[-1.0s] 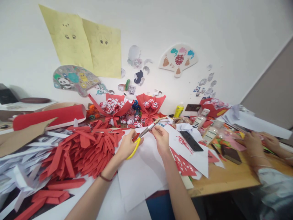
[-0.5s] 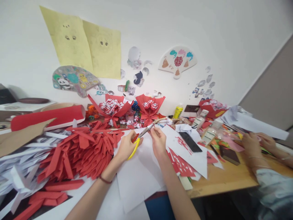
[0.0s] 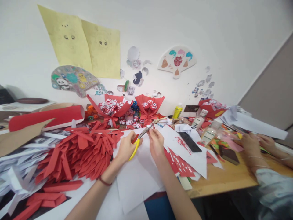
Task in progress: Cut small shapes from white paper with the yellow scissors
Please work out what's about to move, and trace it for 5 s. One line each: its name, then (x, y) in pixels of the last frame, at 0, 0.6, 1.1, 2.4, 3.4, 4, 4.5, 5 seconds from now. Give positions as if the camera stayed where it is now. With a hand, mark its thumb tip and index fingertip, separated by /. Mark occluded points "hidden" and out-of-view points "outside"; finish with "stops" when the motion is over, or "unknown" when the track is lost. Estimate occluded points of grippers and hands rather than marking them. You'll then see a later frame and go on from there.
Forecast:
yellow-handled scissors: (139, 139) (139, 138) (135, 135) (134, 136) (135, 139) stops
left hand: (143, 140)/(134, 142) (143, 139)/(135, 142) (141, 136)/(134, 138) (139, 140)/(132, 132) (139, 141)/(131, 139) (139, 141)/(131, 139) (141, 141)/(132, 140) (142, 141)/(134, 140)

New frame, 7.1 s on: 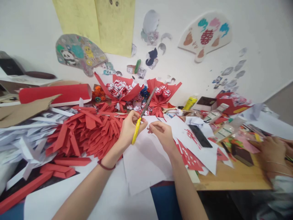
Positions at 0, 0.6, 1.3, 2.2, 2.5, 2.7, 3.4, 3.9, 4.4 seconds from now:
yellow-handled scissors: (140, 120) (141, 124) (141, 125) (141, 125) (142, 126) (144, 126) (151, 129) (142, 120) (138, 118)
small white paper piece: (148, 126) (161, 117) (160, 118) (160, 118) (161, 118) (162, 117) (163, 118) (155, 119) (152, 120)
left hand: (148, 124)/(140, 120) (146, 129)/(140, 123) (147, 130)/(138, 125) (147, 129)/(139, 125) (149, 129)/(139, 126) (151, 129)/(141, 127) (157, 131)/(147, 132) (153, 123)/(142, 122) (151, 124)/(140, 121)
right hand: (150, 126)/(149, 127) (162, 120)/(161, 120) (162, 121)/(161, 120) (161, 121)/(160, 120) (162, 121)/(161, 121) (163, 120)/(162, 121) (165, 120)/(164, 121) (158, 121)/(157, 121) (156, 121)/(154, 121)

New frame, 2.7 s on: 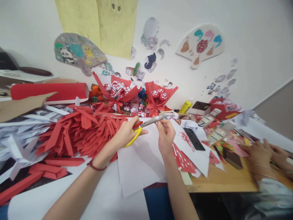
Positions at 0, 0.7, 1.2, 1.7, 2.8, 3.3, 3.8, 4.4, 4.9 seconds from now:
yellow-handled scissors: (140, 127) (147, 130) (138, 121) (135, 119) (143, 128) stops
small white paper piece: (158, 119) (159, 120) (151, 121) (148, 122) (163, 119) stops
left hand: (147, 131)/(137, 128) (153, 133)/(142, 133) (148, 124)/(138, 123) (147, 125)/(136, 122) (150, 135)/(142, 125) (152, 133)/(143, 129) stops
right hand: (159, 122)/(158, 123) (161, 122)/(160, 123) (154, 123)/(153, 123) (152, 123)/(150, 123) (163, 121)/(163, 120) (162, 122)/(163, 120) stops

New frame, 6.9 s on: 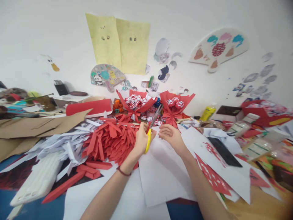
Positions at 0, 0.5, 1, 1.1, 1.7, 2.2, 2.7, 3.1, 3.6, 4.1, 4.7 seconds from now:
yellow-handled scissors: (151, 129) (148, 128) (152, 130) (155, 133) (157, 134) (157, 134) (158, 135) (158, 136) (160, 137) (161, 137) (149, 128)
small white paper piece: hidden (160, 131) (169, 126) (171, 124) (172, 125) (172, 125) (172, 125) (173, 124) (174, 125) (174, 125) (162, 133)
left hand: (157, 132)/(149, 129) (158, 130)/(149, 128) (160, 133)/(152, 129) (162, 136)/(153, 130) (161, 137)/(155, 133) (161, 137)/(154, 133) (164, 138)/(154, 134) (165, 139)/(154, 135) (167, 140)/(156, 137) (167, 140)/(157, 140) (161, 132)/(151, 130)
right hand: (158, 134)/(160, 129) (162, 131)/(162, 131) (170, 127)/(171, 127) (173, 126)/(173, 126) (174, 127)/(175, 125) (174, 127)/(174, 125) (174, 127)/(174, 125) (174, 127)/(175, 126) (176, 127)/(176, 126) (173, 128)/(174, 129) (163, 134)/(163, 134)

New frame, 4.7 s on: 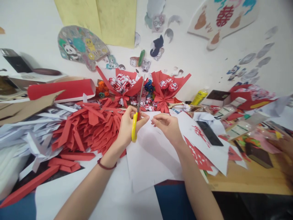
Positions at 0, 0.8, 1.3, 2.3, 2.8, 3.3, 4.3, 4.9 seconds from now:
yellow-handled scissors: (137, 112) (136, 113) (134, 112) (142, 117) (142, 117) (143, 119) (136, 113) (137, 114)
small white paper piece: hidden hidden hidden hidden hidden hidden (158, 129) (156, 109)
left hand: (150, 117)/(139, 116) (151, 118)/(139, 116) (147, 116)/(136, 114) (153, 123)/(144, 119) (152, 123)/(144, 120) (152, 119)/(145, 121) (141, 111)/(136, 113) (142, 117)/(135, 114)
right hand: (153, 120)/(153, 120) (151, 121)/(151, 121) (156, 119)/(156, 119) (195, 146)/(194, 148) (193, 141)/(191, 143) (202, 141)/(195, 138) (159, 127)/(159, 129) (157, 108)/(158, 106)

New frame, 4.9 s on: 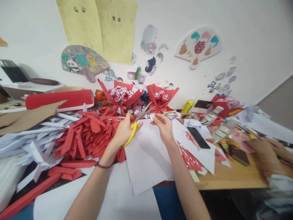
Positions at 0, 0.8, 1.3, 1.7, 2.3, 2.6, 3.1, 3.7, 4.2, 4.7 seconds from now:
yellow-handled scissors: (136, 122) (139, 127) (141, 127) (144, 127) (133, 121) (130, 119) (135, 121) (136, 123) (138, 127) (139, 127)
small white paper piece: (152, 117) (152, 117) (153, 116) (152, 118) (146, 121) (141, 123) (143, 127) (155, 119) stops
left hand: (140, 124)/(134, 121) (144, 129)/(136, 128) (146, 127)/(138, 128) (147, 127)/(141, 132) (144, 122)/(136, 123) (141, 122)/(134, 121) (143, 125)/(136, 123) (143, 129)/(134, 122) (143, 130)/(136, 127) (143, 130)/(136, 127)
right hand: (153, 116)/(154, 114) (154, 119)/(158, 112) (154, 118)/(163, 118) (153, 119)/(161, 120) (148, 125)/(149, 122) (144, 127)/(145, 122) (144, 127)/(145, 127) (155, 120)/(158, 119) stops

